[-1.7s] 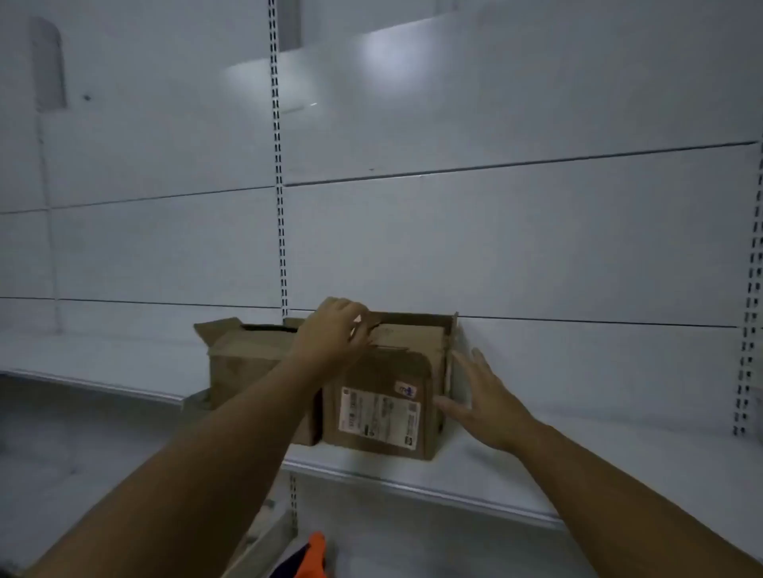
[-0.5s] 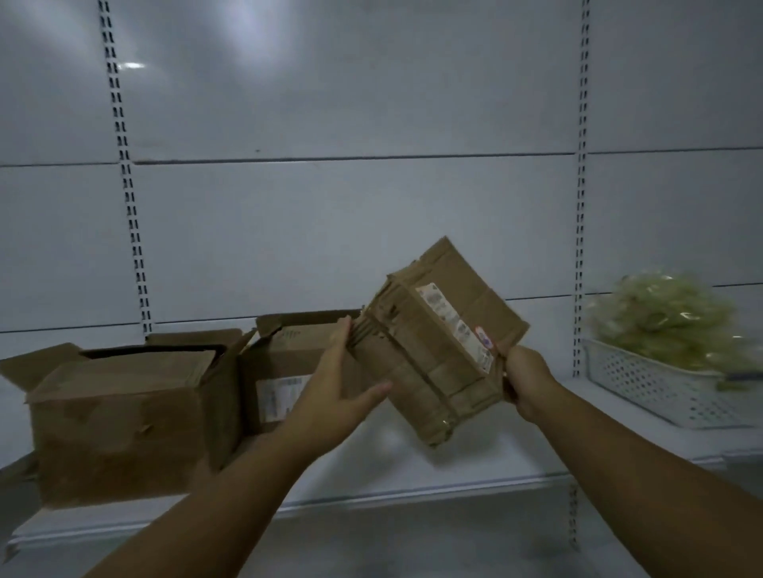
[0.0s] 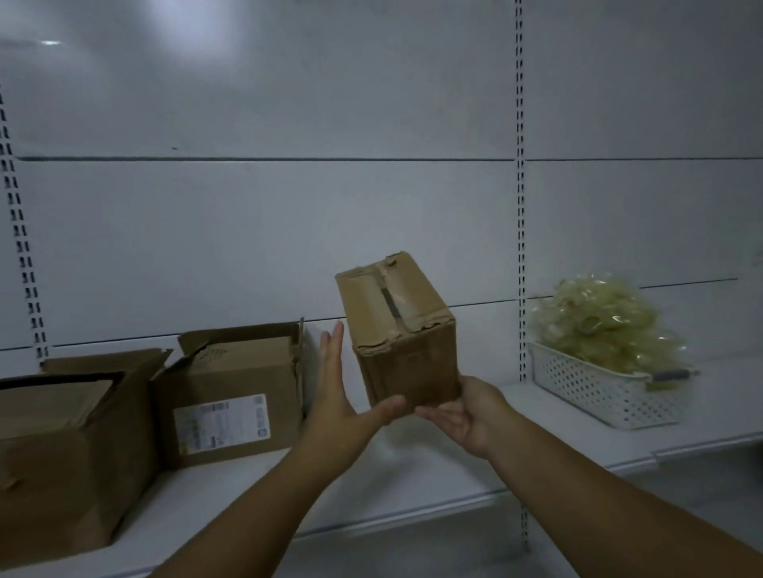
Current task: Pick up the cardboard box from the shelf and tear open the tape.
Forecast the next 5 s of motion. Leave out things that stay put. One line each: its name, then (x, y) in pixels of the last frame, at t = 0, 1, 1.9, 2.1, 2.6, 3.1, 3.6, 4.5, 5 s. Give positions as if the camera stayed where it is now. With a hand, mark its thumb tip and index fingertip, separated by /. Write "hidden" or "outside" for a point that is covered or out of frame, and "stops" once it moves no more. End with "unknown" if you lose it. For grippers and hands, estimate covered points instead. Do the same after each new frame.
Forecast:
small cardboard box with label and sticker: (399, 334) (432, 406) (419, 398) (419, 397) (421, 400) (418, 398) stops
strip of clear packing tape: (391, 300) (407, 364) (402, 360) stops
left hand: (409, 398)/(341, 318) (415, 413)/(391, 361) (399, 395)/(387, 368) (395, 390)/(394, 369) (394, 373)/(395, 382) (394, 383)/(395, 378) (390, 372)/(391, 378) (386, 404)/(381, 390) (391, 395)/(393, 396)
right hand: (440, 369)/(425, 386) (436, 408)/(435, 367) (417, 397)/(420, 360) (424, 391)/(421, 360) (423, 390)/(417, 364) (419, 389)/(415, 364) (412, 392)/(410, 359) (410, 395)/(410, 364) (411, 396)/(413, 368)

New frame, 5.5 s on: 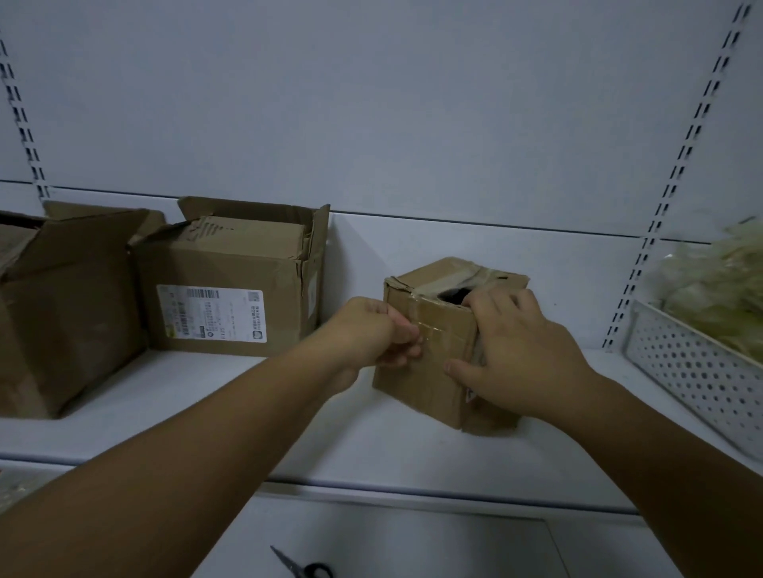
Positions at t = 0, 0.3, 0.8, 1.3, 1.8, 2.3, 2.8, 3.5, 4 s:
small cardboard box with label and sticker: (451, 346) (453, 342) (449, 351) (430, 344) (417, 339) (412, 344) (443, 333) (448, 361) (461, 364)
strip of clear packing tape: (434, 298) (434, 307) (418, 310) (428, 306) (438, 299) (470, 273) (499, 236) (535, 265) (615, 313)
left hand: (415, 332)/(417, 336) (413, 330)/(420, 327) (413, 316)/(410, 323) (412, 309)/(424, 276) (406, 308)/(422, 276) (404, 313)/(425, 284) (507, 352)/(489, 305) (499, 269)/(495, 271) (499, 284)/(493, 286)
right hand: (439, 354)/(459, 302) (437, 357)/(460, 302) (433, 325)/(428, 311) (423, 322)/(424, 327) (433, 301)/(430, 303) (465, 261)/(469, 270) (508, 219)/(486, 231) (569, 202)/(549, 236) (675, 223)/(706, 263)

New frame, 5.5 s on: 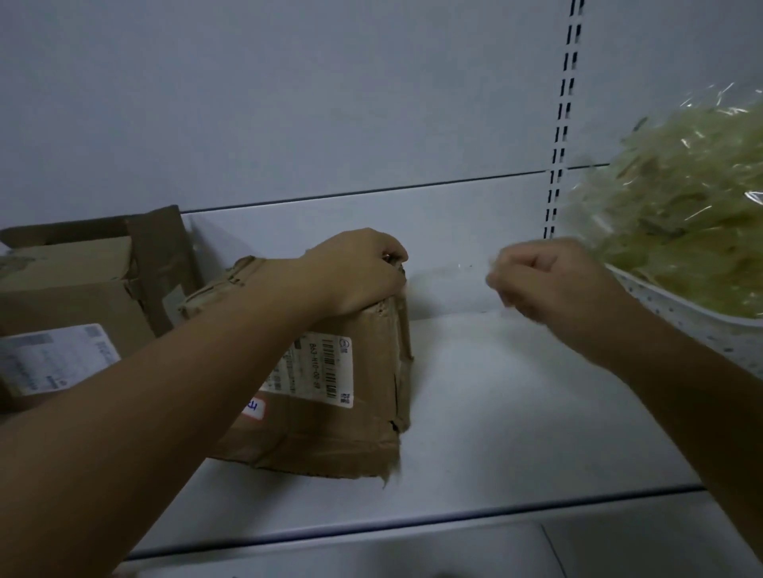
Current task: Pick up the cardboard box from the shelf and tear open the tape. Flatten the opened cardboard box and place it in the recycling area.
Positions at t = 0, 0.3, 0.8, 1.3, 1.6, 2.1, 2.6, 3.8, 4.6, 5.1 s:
small cardboard box with label and sticker: (322, 375) (316, 380) (316, 380) (316, 380) (316, 380) (316, 380) (295, 355) (227, 390) (282, 408) (298, 367)
strip of clear packing tape: (459, 284) (502, 210) outside (678, 174) hidden hidden hidden hidden hidden hidden
left hand: (400, 273)/(412, 252) (413, 201)/(435, 174) (654, 13)/(695, 10) (706, 141)/(675, 164) (682, 70)/(640, 105) (554, 70)/(515, 107) (284, 269)/(288, 273) (197, 411)/(213, 357) (194, 370)/(206, 380) (199, 361)/(224, 315)
right hand: (481, 271)/(503, 304) (488, 242)/(486, 254) outside (710, 171)/(685, 163) outside (704, 52)/(688, 58) (372, 240)/(380, 261) (326, 251)/(349, 297) (299, 420)/(287, 438) (410, 325)/(473, 315)

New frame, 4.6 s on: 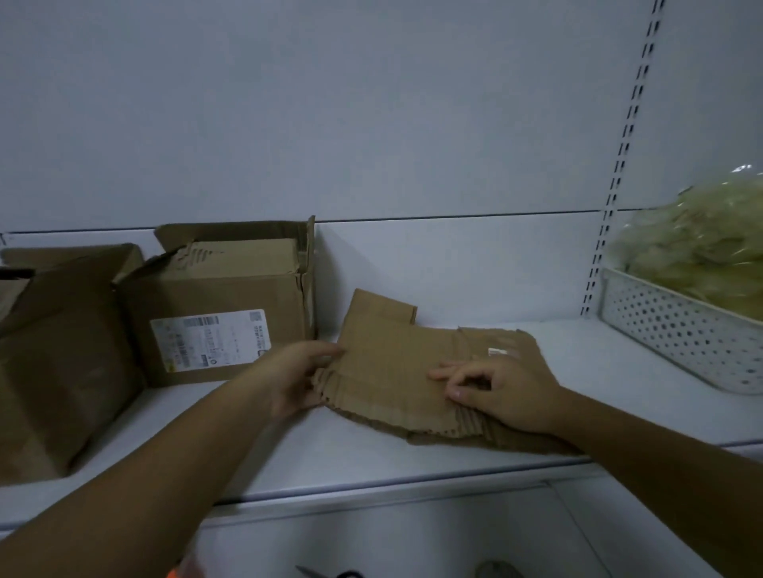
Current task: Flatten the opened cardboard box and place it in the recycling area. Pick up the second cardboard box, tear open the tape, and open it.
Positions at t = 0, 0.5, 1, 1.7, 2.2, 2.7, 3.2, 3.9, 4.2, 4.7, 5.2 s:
small cardboard box with label and sticker: (435, 381) (456, 348) outside outside outside outside outside outside outside outside hidden
left hand: (347, 351)/(351, 361) (376, 340)/(382, 306) (736, 271)/(715, 256) outside outside outside outside outside outside outside outside
right hand: (443, 393)/(440, 405) (527, 322)/(562, 319) outside outside outside outside outside outside outside outside outside

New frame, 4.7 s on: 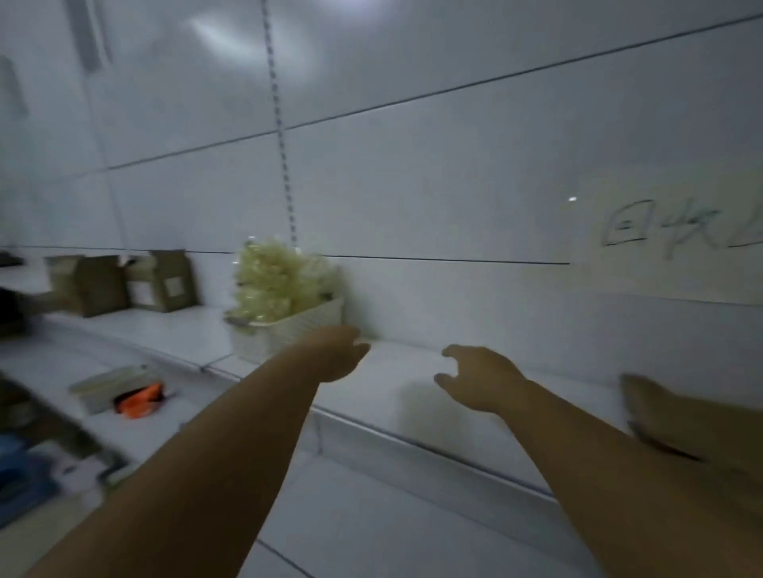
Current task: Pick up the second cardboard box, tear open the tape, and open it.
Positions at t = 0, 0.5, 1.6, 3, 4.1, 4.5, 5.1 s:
medium cardboard box with white label: (161, 281) (161, 281) (161, 281) (166, 274) (177, 314) (172, 323) (144, 314)
strip of clear packing tape: hidden hidden hidden hidden (181, 275) (177, 288) (145, 286)
left hand: (368, 339)/(360, 325) (45, 342)/(41, 325) (21, 319)/(22, 307) (143, 297)/(138, 287) (169, 267)/(176, 274) stops
right hand: (435, 372)/(445, 346) (123, 414)/(136, 373) (60, 342)/(68, 324) (170, 279)/(182, 275) (125, 293)/(122, 300) (112, 317)/(116, 289) (107, 294)/(121, 282)

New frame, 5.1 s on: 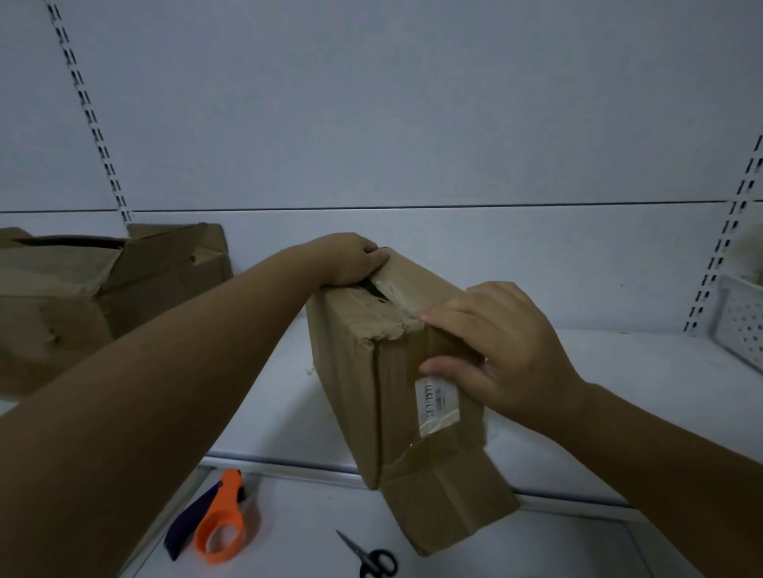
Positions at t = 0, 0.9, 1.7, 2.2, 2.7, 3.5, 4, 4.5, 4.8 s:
medium cardboard box with white label: (399, 375) (451, 333) (445, 337) (431, 326) (463, 332) (471, 333) (494, 340) (518, 354) (518, 354)
strip of clear packing tape: (393, 304) (420, 271) (412, 302) (418, 249) (522, 211) (594, 291) (673, 408) outside outside
left hand: (387, 249)/(378, 257) (371, 291)/(383, 290) (400, 311)/(397, 321) (411, 214)/(413, 209) (471, 323)/(487, 259) (518, 267)/(522, 254) (530, 263)/(530, 257) outside outside
right hand: (413, 355)/(418, 306) (497, 272)/(463, 263) (433, 258)/(435, 258) (398, 286)/(398, 260) (518, 186)/(502, 189) (624, 297)/(621, 322) (720, 396)/(752, 424) outside outside

